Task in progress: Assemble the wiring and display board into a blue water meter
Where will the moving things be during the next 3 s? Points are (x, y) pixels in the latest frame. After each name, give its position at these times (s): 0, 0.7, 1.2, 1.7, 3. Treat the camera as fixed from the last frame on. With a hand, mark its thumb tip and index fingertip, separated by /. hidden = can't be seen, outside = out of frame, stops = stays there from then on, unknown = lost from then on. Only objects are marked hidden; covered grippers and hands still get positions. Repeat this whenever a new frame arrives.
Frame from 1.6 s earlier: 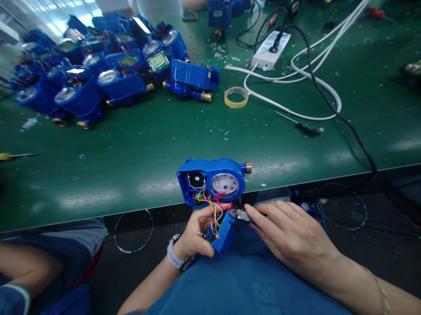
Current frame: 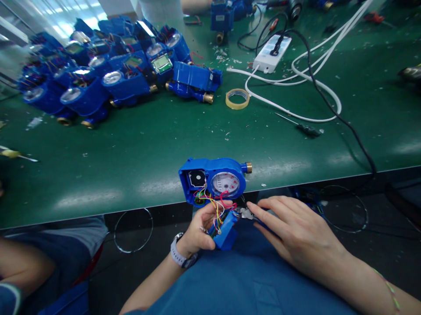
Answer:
open blue water meter body: (212, 180) (212, 180) (212, 180) (214, 154) (214, 151)
blue display board housing with wires: (224, 230) (219, 234) (225, 226) (246, 175) (245, 172)
blue-handled cutting pliers: (251, 215) (294, 166) (278, 149) (284, 153) (284, 153)
left hand: (213, 247)/(230, 204) (197, 217)/(231, 211) (208, 218)/(231, 201) (263, 172)/(243, 148) (237, 196)/(237, 175)
right hand: (260, 218)/(248, 207) (290, 173)/(288, 162) (276, 152)/(280, 144) (261, 196)/(271, 172) (259, 171)/(261, 159)

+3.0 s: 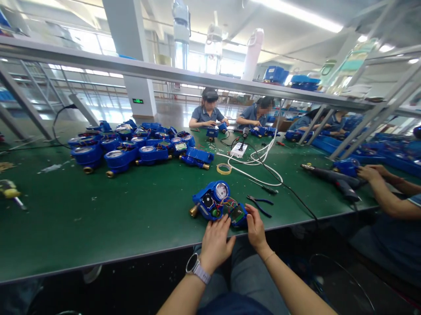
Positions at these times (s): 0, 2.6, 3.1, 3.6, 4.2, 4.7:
left hand: (233, 237)/(231, 218) (239, 232)/(231, 228) (239, 236)/(232, 226) (232, 243)/(230, 231) stops

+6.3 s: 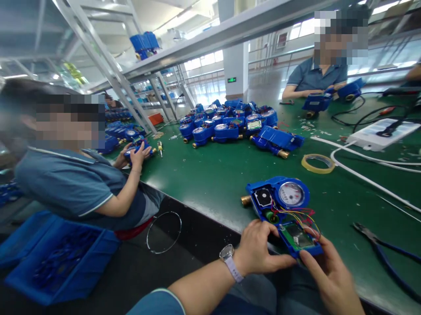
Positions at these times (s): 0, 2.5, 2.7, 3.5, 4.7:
blue display board housing with wires: (299, 239) (288, 213) stops
left hand: (301, 267)/(276, 236) (272, 241)/(272, 236) (272, 243)/(272, 237) (216, 238)/(220, 228) (244, 225)/(248, 214)

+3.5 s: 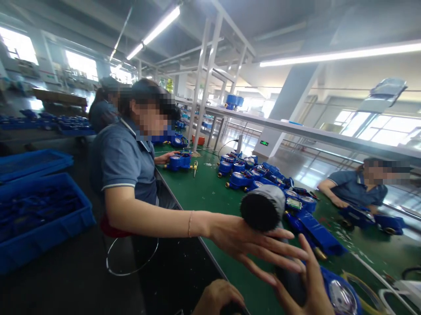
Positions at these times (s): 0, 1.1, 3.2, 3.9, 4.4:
left hand: outside/(245, 308) outside outside outside outside

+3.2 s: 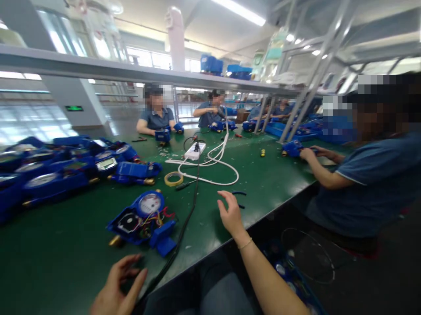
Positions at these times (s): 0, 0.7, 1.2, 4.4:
blue display board housing with wires: (162, 237) (152, 252) (153, 253) (155, 256)
left hand: (144, 271)/(135, 260) (141, 257)/(137, 248) (139, 259)/(139, 246) unknown
right hand: (215, 199)/(217, 193) (165, 242)/(166, 224) (166, 235)/(167, 231) outside/(160, 275)

